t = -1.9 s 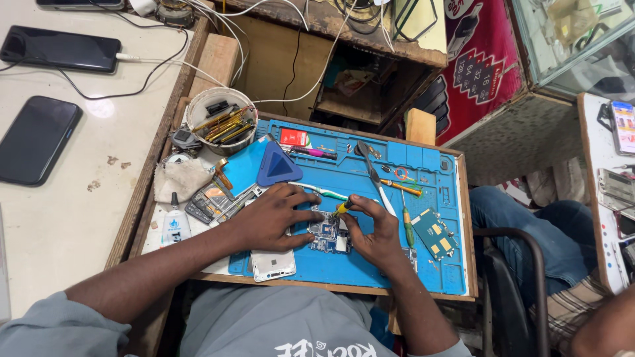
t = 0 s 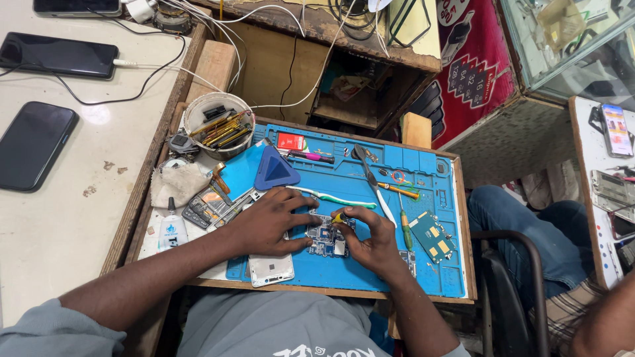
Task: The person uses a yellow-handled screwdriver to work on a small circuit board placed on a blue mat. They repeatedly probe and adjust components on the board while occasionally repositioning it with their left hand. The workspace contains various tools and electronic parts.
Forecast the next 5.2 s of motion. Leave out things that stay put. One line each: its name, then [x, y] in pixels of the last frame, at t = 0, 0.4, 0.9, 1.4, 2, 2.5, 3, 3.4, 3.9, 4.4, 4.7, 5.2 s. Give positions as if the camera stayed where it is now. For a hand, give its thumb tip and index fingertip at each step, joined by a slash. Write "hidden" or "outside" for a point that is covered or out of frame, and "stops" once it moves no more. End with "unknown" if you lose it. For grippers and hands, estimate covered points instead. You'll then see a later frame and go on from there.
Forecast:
yellow and black screwdriver: [338, 217] [339, 216] [341, 215] [341, 208] [339, 210] [339, 210] [340, 211] [356, 205] [380, 194] [379, 193] [377, 194] [348, 215]
right hand: [338, 228]/[347, 208] [339, 224]/[349, 204] [339, 223]/[349, 203] [336, 223]/[349, 195] [334, 226]/[348, 195] [335, 226]/[347, 195] [336, 226]/[347, 198] [345, 221]/[376, 185] [363, 211]/[408, 172] [361, 211]/[407, 171] [360, 213]/[403, 173] [338, 228]/[360, 201]

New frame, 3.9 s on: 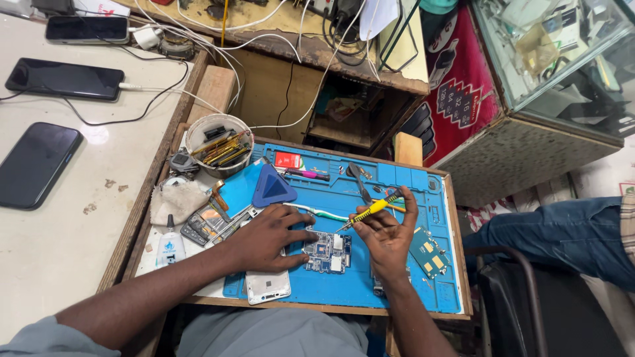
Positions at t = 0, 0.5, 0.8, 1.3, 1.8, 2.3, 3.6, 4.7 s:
yellow and black screwdriver: [375, 208] [373, 208] [372, 208] [344, 229] [332, 232] [334, 230] [325, 237] [325, 239]
right hand: [359, 225]/[401, 187] [357, 225]/[400, 186] [356, 227]/[396, 188] [335, 242]/[356, 215] [331, 246]/[339, 222] [336, 242]/[343, 223] [327, 248]/[334, 230] [324, 249]/[338, 233]

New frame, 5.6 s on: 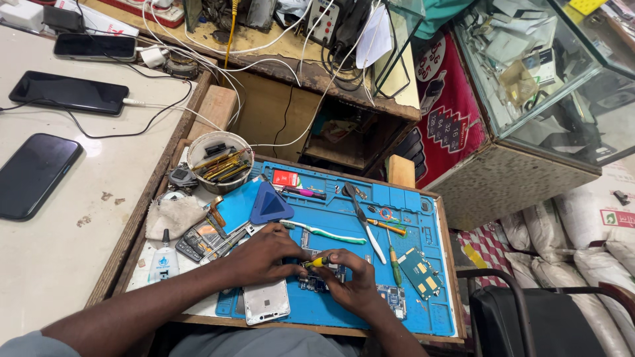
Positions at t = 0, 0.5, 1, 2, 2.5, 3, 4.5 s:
right hand: [315, 272]/[331, 257] [315, 273]/[332, 257] [315, 272]/[333, 256] [319, 269]/[341, 251] [320, 270]/[342, 251] [321, 269]/[342, 252] [323, 268]/[347, 251]

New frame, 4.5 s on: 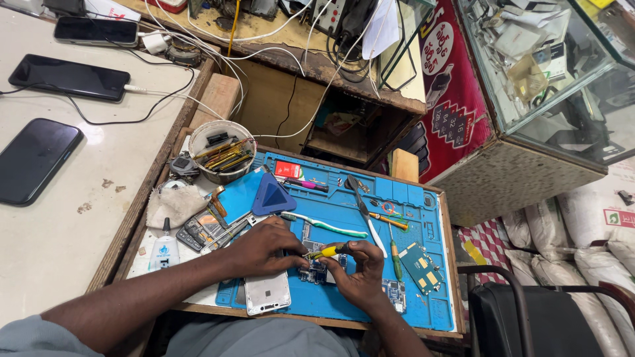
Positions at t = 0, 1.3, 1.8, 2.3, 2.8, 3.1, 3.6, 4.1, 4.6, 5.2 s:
yellow and black screwdriver: [328, 252] [329, 242] [334, 244] [336, 240] [331, 239] [331, 241] stops
left hand: [302, 269]/[304, 255] [301, 268]/[304, 254] [302, 266]/[301, 253] [302, 267]/[301, 252] [302, 269]/[302, 251] [302, 268]/[302, 252] [303, 269]/[303, 253] [303, 267]/[301, 252] [208, 194]/[206, 199] [117, 194]/[113, 205]
right hand: [325, 262]/[349, 245] [326, 253]/[342, 235] stops

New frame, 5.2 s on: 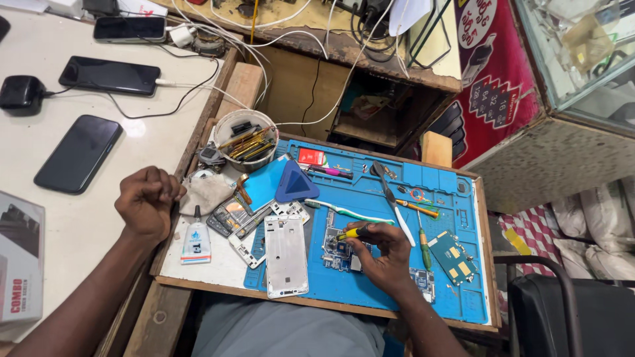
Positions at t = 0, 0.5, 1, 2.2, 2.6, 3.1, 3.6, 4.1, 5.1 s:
left hand: [151, 184]/[148, 194] [171, 163]/[170, 173] [169, 144]/[167, 154] [169, 99]/[168, 118] [338, 243]/[298, 242] [358, 306]/[349, 296] [337, 311]/[329, 311] [328, 313]/[310, 314] [335, 314]/[321, 296]

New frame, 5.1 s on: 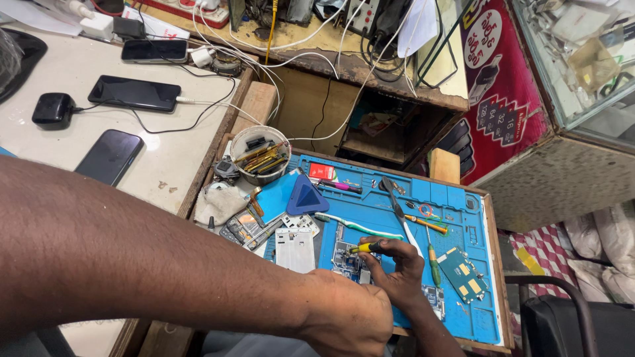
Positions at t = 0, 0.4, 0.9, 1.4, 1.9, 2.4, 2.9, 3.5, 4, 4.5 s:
yellow and black screwdriver: [365, 247] [364, 247] [417, 243] [449, 276] [449, 283] [456, 299] [471, 322] [471, 323] [473, 330] [474, 336]
left hand: [345, 325]/[332, 306] [347, 320]/[337, 312] [341, 342]/[326, 334] [349, 344]/[336, 332] [348, 339]/[336, 328] [354, 338]/[342, 327] [362, 330]/[351, 320] [366, 330]/[356, 320] [374, 334]/[360, 322] [373, 338]/[357, 326]
right hand: [362, 257]/[382, 242] [362, 257]/[383, 241] [419, 249]/[444, 227] [451, 289]/[501, 247] [452, 293]/[496, 263] [451, 311]/[510, 286] [462, 327]/[549, 317] [459, 331]/[548, 319] [457, 341]/[556, 327] [462, 345]/[563, 341]

